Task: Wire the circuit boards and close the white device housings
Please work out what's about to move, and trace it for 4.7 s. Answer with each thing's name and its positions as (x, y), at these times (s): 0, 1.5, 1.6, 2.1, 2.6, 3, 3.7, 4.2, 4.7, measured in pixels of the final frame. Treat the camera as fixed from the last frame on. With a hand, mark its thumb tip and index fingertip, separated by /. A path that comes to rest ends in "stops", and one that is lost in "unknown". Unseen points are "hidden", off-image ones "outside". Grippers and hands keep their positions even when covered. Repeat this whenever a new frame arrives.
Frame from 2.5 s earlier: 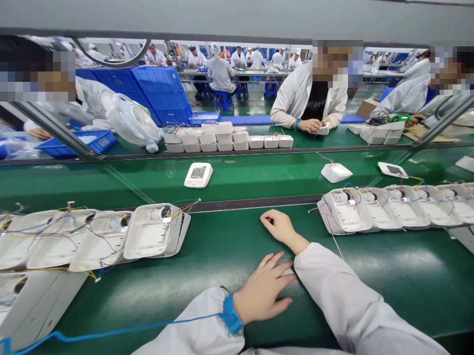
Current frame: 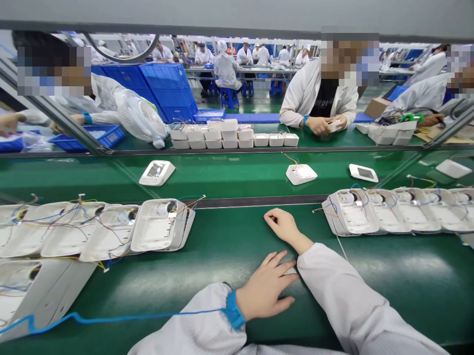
white housing base with wires: (301, 175) (301, 175) (301, 175) (301, 175) (301, 175) (301, 175) (243, 176) (250, 210) (274, 273)
white display cover with circuit board: (363, 173) (363, 173) (363, 173) (363, 173) (363, 173) (363, 173) (363, 173) (363, 173) (274, 181)
right hand: (267, 217)/(264, 219) (267, 217)/(264, 219) (267, 217)/(264, 219) (268, 217)/(265, 219) (268, 217)/(265, 219) (267, 216)/(265, 219) (268, 215)/(266, 218) (269, 213)/(267, 216) (285, 191)/(285, 191)

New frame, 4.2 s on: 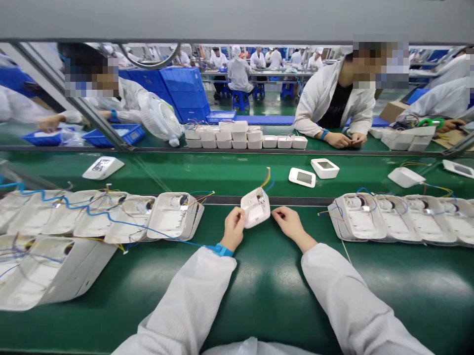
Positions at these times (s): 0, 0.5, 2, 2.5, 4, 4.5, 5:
white housing base with wires: (256, 207) (254, 279) (244, 276) stops
white display cover with circuit board: (302, 177) (286, 179) (228, 241) (227, 242) (230, 247) (235, 249) (237, 250)
left hand: (245, 216)/(244, 219) (262, 266)/(264, 263) (236, 228)/(263, 224) (242, 233)/(264, 225) (255, 250)/(267, 232) (256, 253)/(269, 235) (262, 256)/(268, 239)
right hand: (274, 213)/(271, 215) (290, 192)/(290, 192) (299, 314)/(290, 285) (270, 244)/(272, 247) (274, 237)/(275, 235) (279, 235)/(277, 234) (273, 243)/(274, 246)

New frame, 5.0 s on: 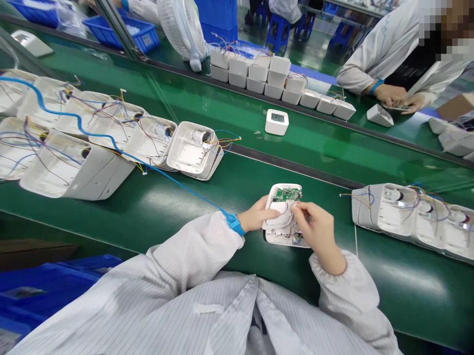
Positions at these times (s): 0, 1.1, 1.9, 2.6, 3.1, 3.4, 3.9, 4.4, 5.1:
white display cover with circuit board: (282, 205) (284, 206) (284, 206) (285, 210) (285, 210) (284, 209) (297, 206) (290, 199) (284, 198)
left hand: (284, 216)/(290, 203) (286, 220)/(290, 212) (287, 220)/(291, 209) (283, 225)/(292, 212) (284, 224)/(293, 213) (284, 223)/(293, 213) (277, 199)/(289, 193) (292, 221)/(293, 187) (283, 227)/(287, 187)
right hand: (296, 207)/(294, 211) (293, 207)/(293, 212) (293, 207)/(294, 213) (293, 209)/(301, 191) (294, 210)/(298, 193) (294, 210)/(298, 194) (303, 211)/(307, 210) (297, 207)/(300, 196) (292, 214)/(290, 215)

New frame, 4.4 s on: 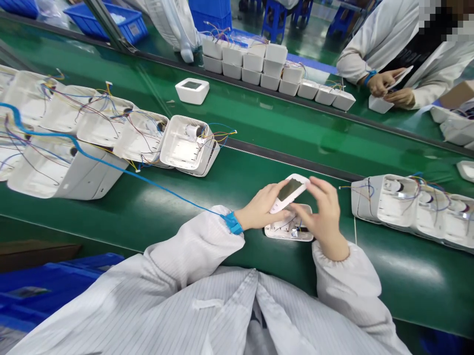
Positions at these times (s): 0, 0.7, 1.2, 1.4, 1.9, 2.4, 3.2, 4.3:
left hand: (291, 215)/(291, 181) (282, 221)/(286, 181) (279, 220)/(285, 182) (279, 220)/(285, 182) (281, 218)/(289, 184) (284, 218)/(294, 189) (289, 224)/(299, 188) (288, 221)/(293, 184)
right hand: (296, 201)/(298, 190) (291, 208)/(289, 209) (284, 203)/(287, 205) (284, 203)/(285, 205) (286, 203)/(283, 205) (288, 205)/(285, 209) (289, 205)/(287, 209) (292, 218)/(287, 218)

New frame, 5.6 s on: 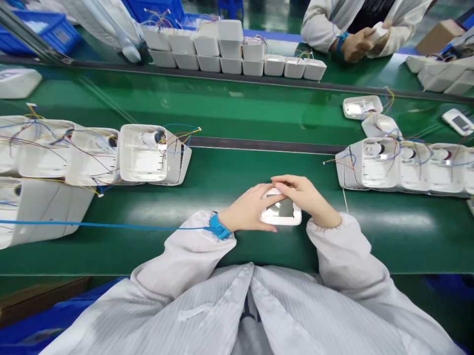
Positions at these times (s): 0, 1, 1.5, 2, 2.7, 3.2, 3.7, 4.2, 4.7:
white housing base with wires: (281, 213) (274, 194) (272, 192) (274, 195) (269, 189) (262, 175) (258, 184) stops
white display cover with circuit board: (281, 206) (270, 202) (266, 204) (267, 207) (266, 196) (255, 173) (248, 196) (252, 195) (252, 194)
left hand: (278, 233)/(287, 194) (267, 191)/(269, 181) (269, 196)/(272, 186) (272, 200)/(274, 190) (259, 185)/(263, 178) (242, 173)/(249, 166) (270, 198)/(256, 166) (272, 196)/(256, 174) (272, 196)/(255, 174)
right hand: (278, 184)/(273, 179) (280, 181)/(278, 170) (280, 180)/(278, 179) (280, 182)/(281, 182) (281, 177)/(277, 176) (271, 188)/(270, 175) (269, 195)/(268, 179) stops

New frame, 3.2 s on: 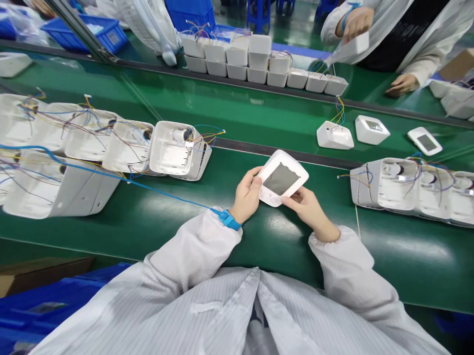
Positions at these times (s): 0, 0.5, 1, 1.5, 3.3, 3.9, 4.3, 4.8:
white housing base with wires: (281, 181) (276, 189) (278, 189) (278, 188) (337, 135) (322, 132) stops
white display cover with circuit board: (281, 178) (276, 199) (279, 199) (279, 198) (338, 128) (323, 125) stops
white housing base with wires: (335, 136) (335, 136) (335, 136) (335, 136) (335, 136) (257, 122) (273, 148) (296, 208)
white display cover with circuit board: (424, 141) (424, 141) (424, 141) (424, 141) (424, 141) (424, 141) (424, 141) (342, 118)
left hand: (260, 177)/(265, 170) (285, 204)/(273, 172) (286, 203)/(272, 180) (286, 203)/(272, 180) (275, 188)/(278, 183) (267, 133)/(259, 131) (260, 158)/(259, 155) (281, 195)/(290, 194)
right hand: (286, 194)/(284, 182) (283, 201)/(284, 185) (284, 199)/(284, 186) (284, 198)/(283, 185) (330, 142)/(330, 141) (325, 147)/(322, 145) (327, 148)/(323, 144) (321, 141)/(333, 129)

